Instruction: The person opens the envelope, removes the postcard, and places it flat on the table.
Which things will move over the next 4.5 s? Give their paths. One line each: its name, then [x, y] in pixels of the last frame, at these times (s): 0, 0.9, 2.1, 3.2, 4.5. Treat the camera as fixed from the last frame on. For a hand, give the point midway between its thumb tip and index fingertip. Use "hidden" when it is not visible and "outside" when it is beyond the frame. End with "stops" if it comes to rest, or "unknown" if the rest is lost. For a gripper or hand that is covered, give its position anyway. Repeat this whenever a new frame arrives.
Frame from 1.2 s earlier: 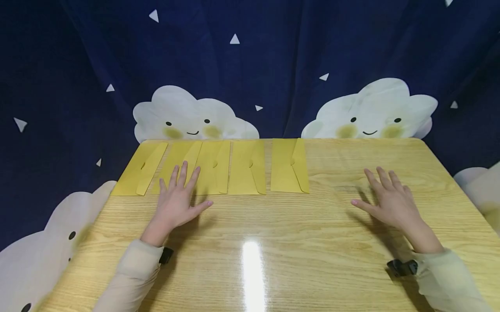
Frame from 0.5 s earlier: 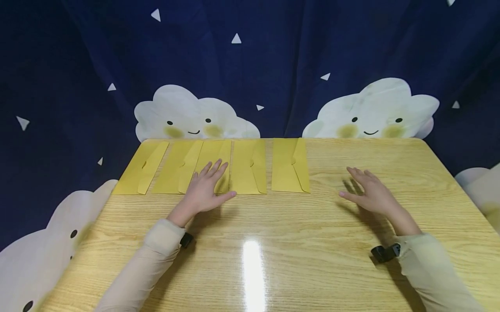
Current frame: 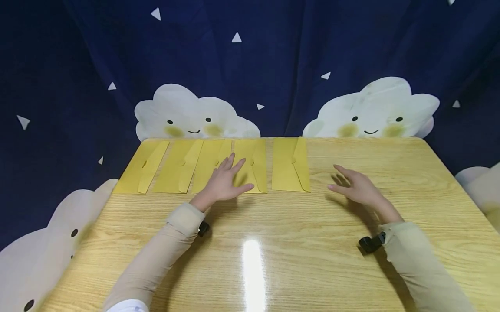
yellow envelope: [291, 164] [291, 164] [291, 165] [295, 176] [296, 192]
left hand: [251, 171] [277, 171] unknown
right hand: [334, 175] [312, 171] [307, 180] [312, 192] [316, 210]

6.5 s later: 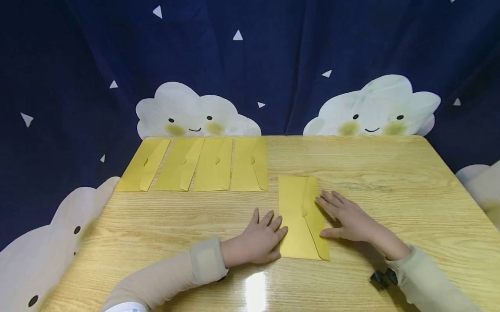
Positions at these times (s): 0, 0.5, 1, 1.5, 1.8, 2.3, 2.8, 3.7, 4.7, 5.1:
left hand: [287, 242] [287, 227] [298, 203] [304, 204] [305, 201] [306, 203] [308, 211] stops

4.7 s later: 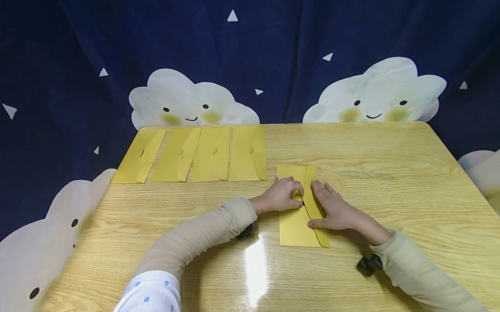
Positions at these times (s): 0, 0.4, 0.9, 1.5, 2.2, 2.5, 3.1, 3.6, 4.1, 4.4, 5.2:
right hand: [312, 201] [315, 200] [315, 202] [323, 201] [332, 202] [337, 204] [333, 206] stops

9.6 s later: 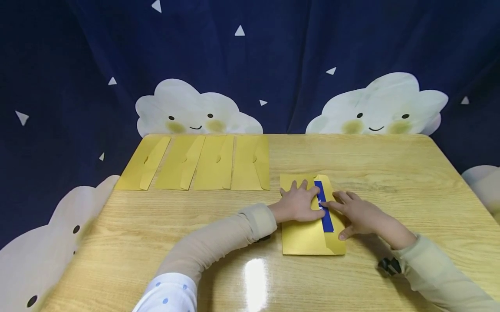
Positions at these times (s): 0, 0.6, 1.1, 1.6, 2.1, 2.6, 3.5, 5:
blue postcard with white text: [323, 206] [323, 208] [324, 209] [326, 208] [328, 208] [330, 209] [332, 209] [347, 211]
right hand: [331, 221] [331, 221] [330, 222] [331, 221] [334, 222] [336, 220] [335, 201] [357, 201]

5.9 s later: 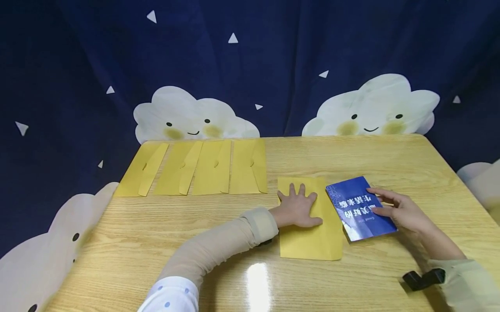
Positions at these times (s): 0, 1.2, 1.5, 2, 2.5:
blue postcard with white text: [360, 208] [374, 207] [377, 205] [380, 202] [383, 197]
left hand: [322, 207] [300, 219] [297, 239] [294, 246] [300, 245]
right hand: [368, 197] [385, 197] [388, 196] [392, 193] [396, 189]

